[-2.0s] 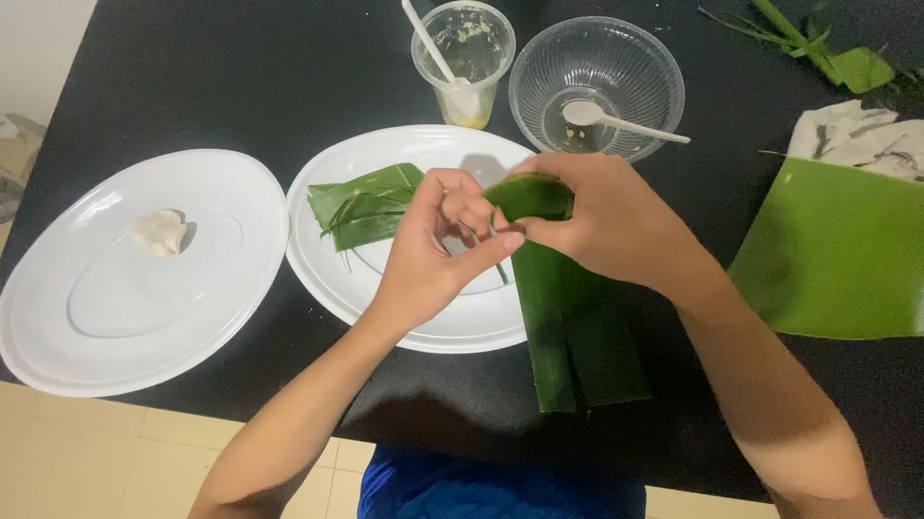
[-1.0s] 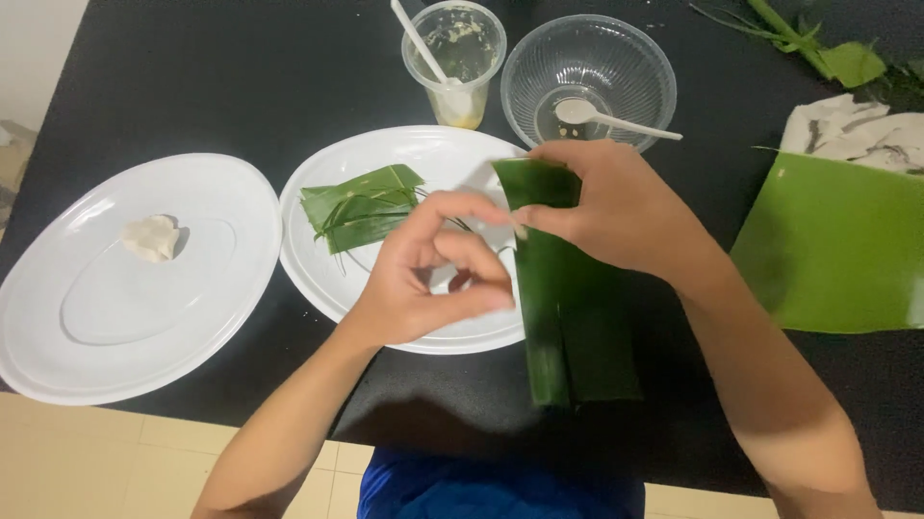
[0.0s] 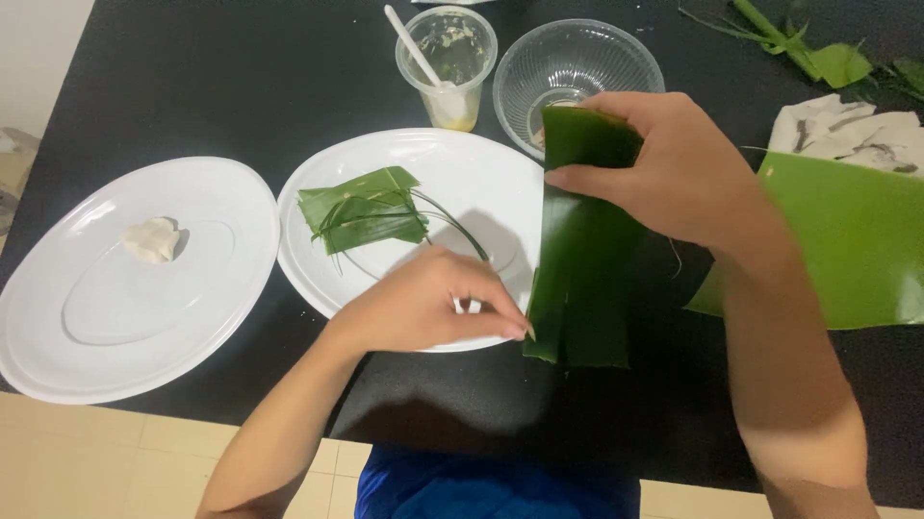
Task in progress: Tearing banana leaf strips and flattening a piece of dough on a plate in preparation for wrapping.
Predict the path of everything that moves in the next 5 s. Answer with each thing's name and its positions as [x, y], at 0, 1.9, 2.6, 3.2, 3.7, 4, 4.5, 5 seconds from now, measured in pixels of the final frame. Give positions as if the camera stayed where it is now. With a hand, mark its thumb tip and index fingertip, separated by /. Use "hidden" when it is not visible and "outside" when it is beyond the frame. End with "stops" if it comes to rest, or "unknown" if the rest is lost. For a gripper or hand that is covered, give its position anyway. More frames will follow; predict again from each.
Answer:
dark green banana leaf piece: [585, 238] [696, 160] [679, 166] [591, 239] [548, 251] [545, 251] [526, 241] [527, 246]
thin banana leaf strip: [530, 314] hidden [427, 215] hidden hidden hidden hidden hidden
right hand: [556, 176]/[551, 137] [684, 85]/[704, 35] [654, 107]/[665, 62] [553, 191]/[553, 136] [502, 202]/[511, 149] [509, 198]/[519, 140] [483, 212]/[491, 194] [485, 215]/[493, 195]

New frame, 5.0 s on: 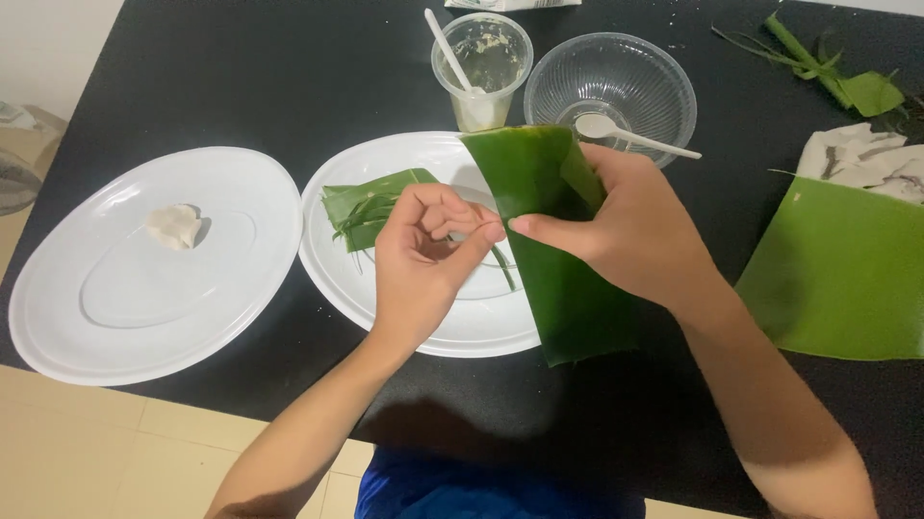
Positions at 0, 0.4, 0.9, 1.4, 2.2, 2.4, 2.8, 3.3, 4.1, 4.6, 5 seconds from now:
dark green banana leaf piece: [557, 255] [558, 258] [552, 263] [534, 266] [531, 266] [531, 268] [530, 268] [543, 267] [541, 267] [545, 268] [549, 267]
right hand: [517, 221]/[525, 202] [517, 225]/[520, 194] [510, 227]/[510, 181] [506, 229]/[511, 177] [505, 228]/[513, 176] [504, 229]/[511, 175] [503, 230]/[509, 181] [505, 228]/[509, 181] [505, 228]/[510, 180] [511, 222]/[514, 178] [513, 222]/[520, 190]

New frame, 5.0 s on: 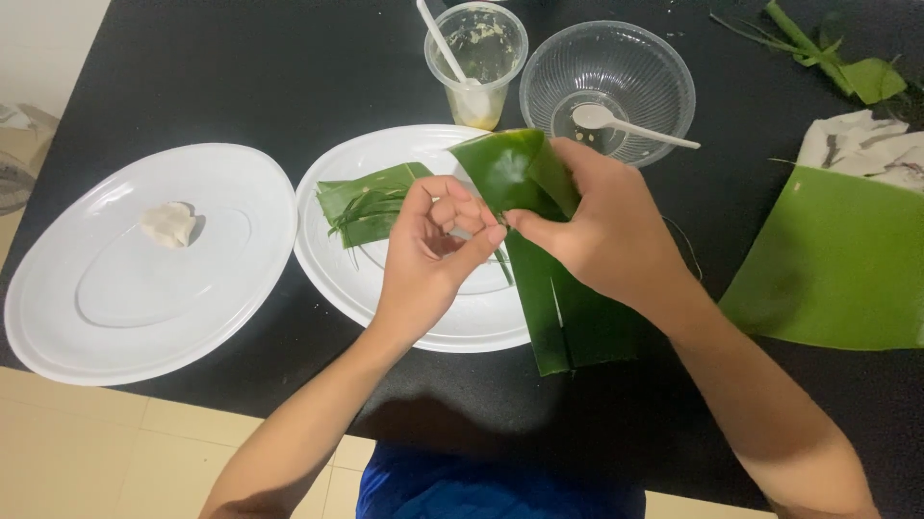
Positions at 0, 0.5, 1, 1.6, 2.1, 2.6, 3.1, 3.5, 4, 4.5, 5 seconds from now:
dark green banana leaf piece: [549, 261] [556, 258] [568, 261] [582, 260] [608, 208] [631, 192] [697, 163] [621, 272] [602, 274] [593, 253] [615, 291]
thin banana leaf strip: hidden [510, 237] [518, 255] [537, 303] [539, 308] [529, 325] [319, 445] [348, 299] [363, 299] [368, 301] [375, 303]
left hand: [500, 229]/[471, 204] [500, 236]/[474, 208] [486, 234]/[483, 233] [480, 295]/[495, 322] [491, 274]/[504, 278] [549, 292]/[561, 298] [367, 476]/[349, 491] [454, 227]/[458, 221] [449, 199]/[448, 188] [448, 194]/[447, 179] [462, 202]/[464, 190]
right hand: [512, 216]/[519, 183] [518, 213]/[529, 182] [528, 205]/[529, 175] [548, 188]/[543, 139] [580, 156]/[606, 111] [595, 147]/[632, 121] [671, 98]/[726, 61] [569, 208]/[571, 213] [534, 212]/[505, 219] [551, 146]/[516, 156] [534, 230]/[507, 247]

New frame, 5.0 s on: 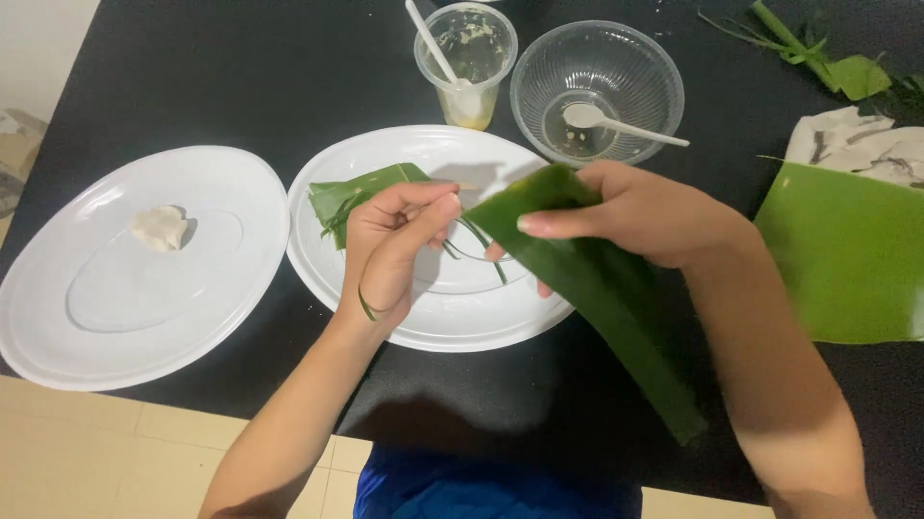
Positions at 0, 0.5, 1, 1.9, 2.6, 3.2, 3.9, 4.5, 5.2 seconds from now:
dark green banana leaf piece: [603, 288] [596, 291] [604, 292] [582, 284] [581, 339] stops
thin banana leaf strip: [365, 304] [366, 175] [366, 177] hidden hidden hidden hidden hidden hidden
left hand: [451, 202]/[453, 191] [373, 154]/[358, 143] [344, 158]/[341, 150] [434, 183]/[435, 160] [547, 283]/[538, 241] [544, 280]/[537, 243] [541, 284]/[530, 254] stops
right hand: [522, 229]/[497, 247] [499, 230]/[522, 255] [522, 227]/[559, 255] [578, 222]/[585, 202] [561, 284]/[582, 226] [560, 282]/[581, 213] [559, 283]/[577, 218] [561, 278]/[581, 212] [560, 276]/[588, 202]

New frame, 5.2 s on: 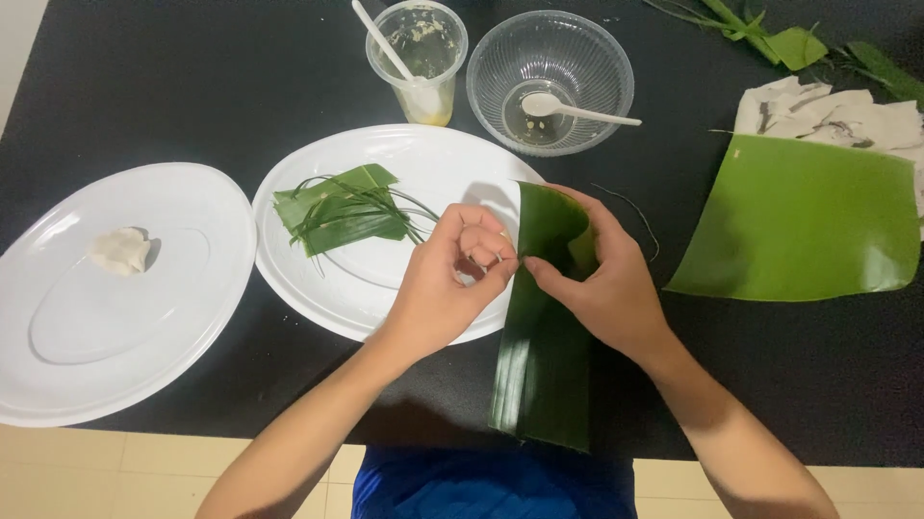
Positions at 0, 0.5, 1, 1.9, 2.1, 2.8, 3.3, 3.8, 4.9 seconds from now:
dark green banana leaf piece: [549, 317] [545, 314] [541, 317] [538, 338] [537, 341] [550, 327] [548, 299] [561, 291] [642, 223]
thin banana leaf strip: hidden hidden hidden hidden hidden [543, 320] [495, 324] [513, 303] [454, 439]
left hand: [510, 268]/[496, 236] [515, 265]/[493, 231] [514, 269]/[496, 232] [522, 288]/[515, 249] [524, 280]/[518, 252] [544, 321]/[552, 332] [495, 258]/[513, 235] [522, 292]/[534, 273] [484, 436]/[465, 438]
right hand: [527, 260]/[547, 186] [525, 258]/[548, 187] [522, 263]/[545, 189] [537, 277]/[543, 193] [538, 276]/[543, 194] [552, 256]/[552, 188] [544, 230]/[569, 202] [554, 220]/[577, 189] [651, 164]/[674, 144]

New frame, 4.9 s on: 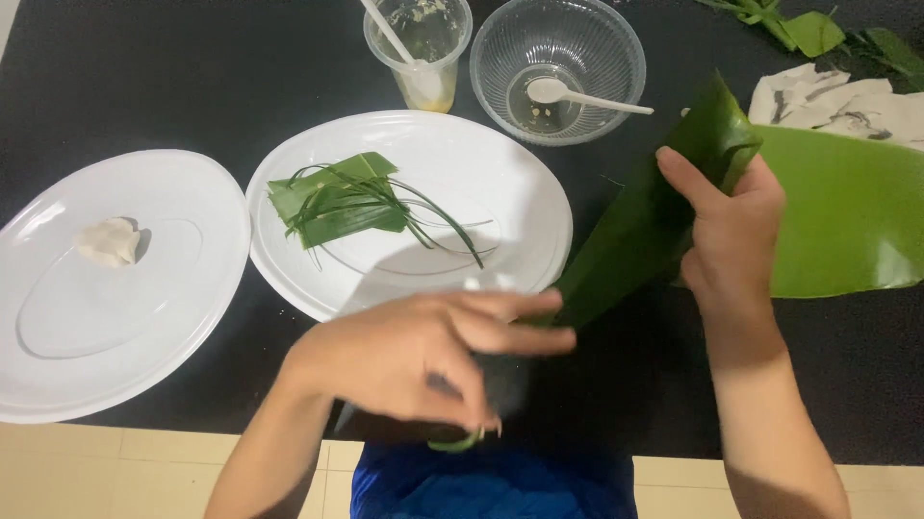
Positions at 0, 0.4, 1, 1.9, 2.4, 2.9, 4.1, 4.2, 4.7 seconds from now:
dark green banana leaf piece: [653, 216] [634, 234] [610, 244] [559, 299] [547, 314] [550, 319] [550, 323] stops
thin banana leaf strip: [459, 443] [430, 338] [398, 222] hidden hidden hidden hidden hidden hidden
right hand: [665, 155]/[688, 134] [663, 159]/[684, 136] [633, 171]/[653, 147] [559, 236]/[570, 194] [532, 258]/[551, 200] [525, 261]/[548, 190] [527, 264]/[552, 185] stops

